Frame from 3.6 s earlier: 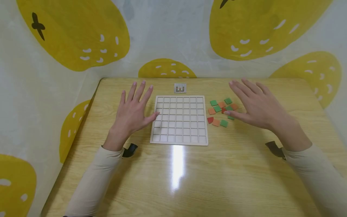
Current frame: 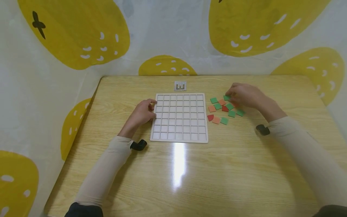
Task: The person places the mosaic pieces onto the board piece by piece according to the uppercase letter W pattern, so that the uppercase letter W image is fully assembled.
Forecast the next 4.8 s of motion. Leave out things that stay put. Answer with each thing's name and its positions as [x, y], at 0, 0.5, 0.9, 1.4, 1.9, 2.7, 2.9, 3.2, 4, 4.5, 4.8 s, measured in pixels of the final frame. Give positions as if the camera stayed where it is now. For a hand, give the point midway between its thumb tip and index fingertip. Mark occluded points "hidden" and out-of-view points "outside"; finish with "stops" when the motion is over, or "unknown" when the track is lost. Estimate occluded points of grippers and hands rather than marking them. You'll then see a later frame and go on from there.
green square tile: [227, 98] [226, 98] [226, 98] [227, 98] [227, 98] [225, 98] [224, 98] [222, 98] [215, 98] [211, 99] [209, 99]
right hand: [233, 98] [231, 99] [231, 100] [232, 100] [233, 99] [231, 99] [230, 99] [228, 99] [221, 99] [216, 100] [213, 100]

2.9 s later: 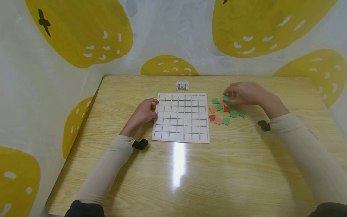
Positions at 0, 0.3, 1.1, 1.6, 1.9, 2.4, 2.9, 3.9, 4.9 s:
green square tile: [226, 98] [224, 98] [217, 98] [213, 99] [211, 99] [205, 103] [200, 105] [196, 108] [195, 108]
right hand: [232, 100] [230, 99] [223, 99] [218, 100] [216, 101] [210, 103] [204, 106] [200, 109] [204, 107]

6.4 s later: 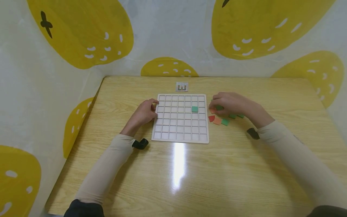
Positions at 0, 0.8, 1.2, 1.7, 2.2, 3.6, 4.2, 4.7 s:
orange square tile: [213, 111] [214, 111] [214, 110] [213, 109] [213, 107] [205, 107] [200, 110] [197, 112]
right hand: [217, 112] [220, 113] [220, 112] [219, 111] [218, 108] [208, 108] [204, 110] [202, 113]

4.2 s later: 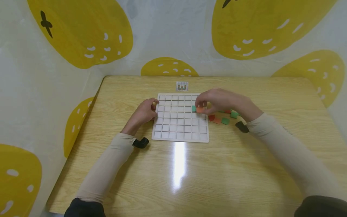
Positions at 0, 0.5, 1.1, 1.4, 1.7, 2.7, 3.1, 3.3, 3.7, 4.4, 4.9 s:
orange square tile: [200, 110] [197, 113] [195, 114] stops
right hand: [204, 111] [202, 114] [200, 115] [199, 116] [199, 116] [212, 109] [217, 106] stops

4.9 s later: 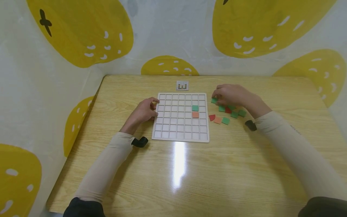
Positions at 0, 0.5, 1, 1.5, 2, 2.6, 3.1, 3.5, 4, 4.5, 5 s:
green square tile: [214, 101] [214, 100] [214, 102] [214, 102] [214, 102] [213, 104] [211, 107] [209, 110] [204, 113] [201, 116] [198, 118]
right hand: [219, 102] [219, 102] [219, 104] [220, 104] [220, 103] [219, 106] [217, 109] [214, 112] [209, 115] [205, 118] [202, 120]

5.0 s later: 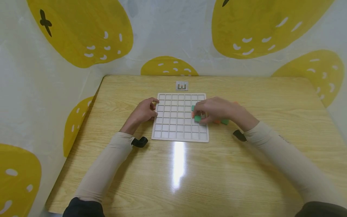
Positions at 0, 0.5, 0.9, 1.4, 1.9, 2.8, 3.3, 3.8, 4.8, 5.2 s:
right hand: [202, 121] [200, 121] [199, 122] [204, 119] [212, 117] [216, 118] stops

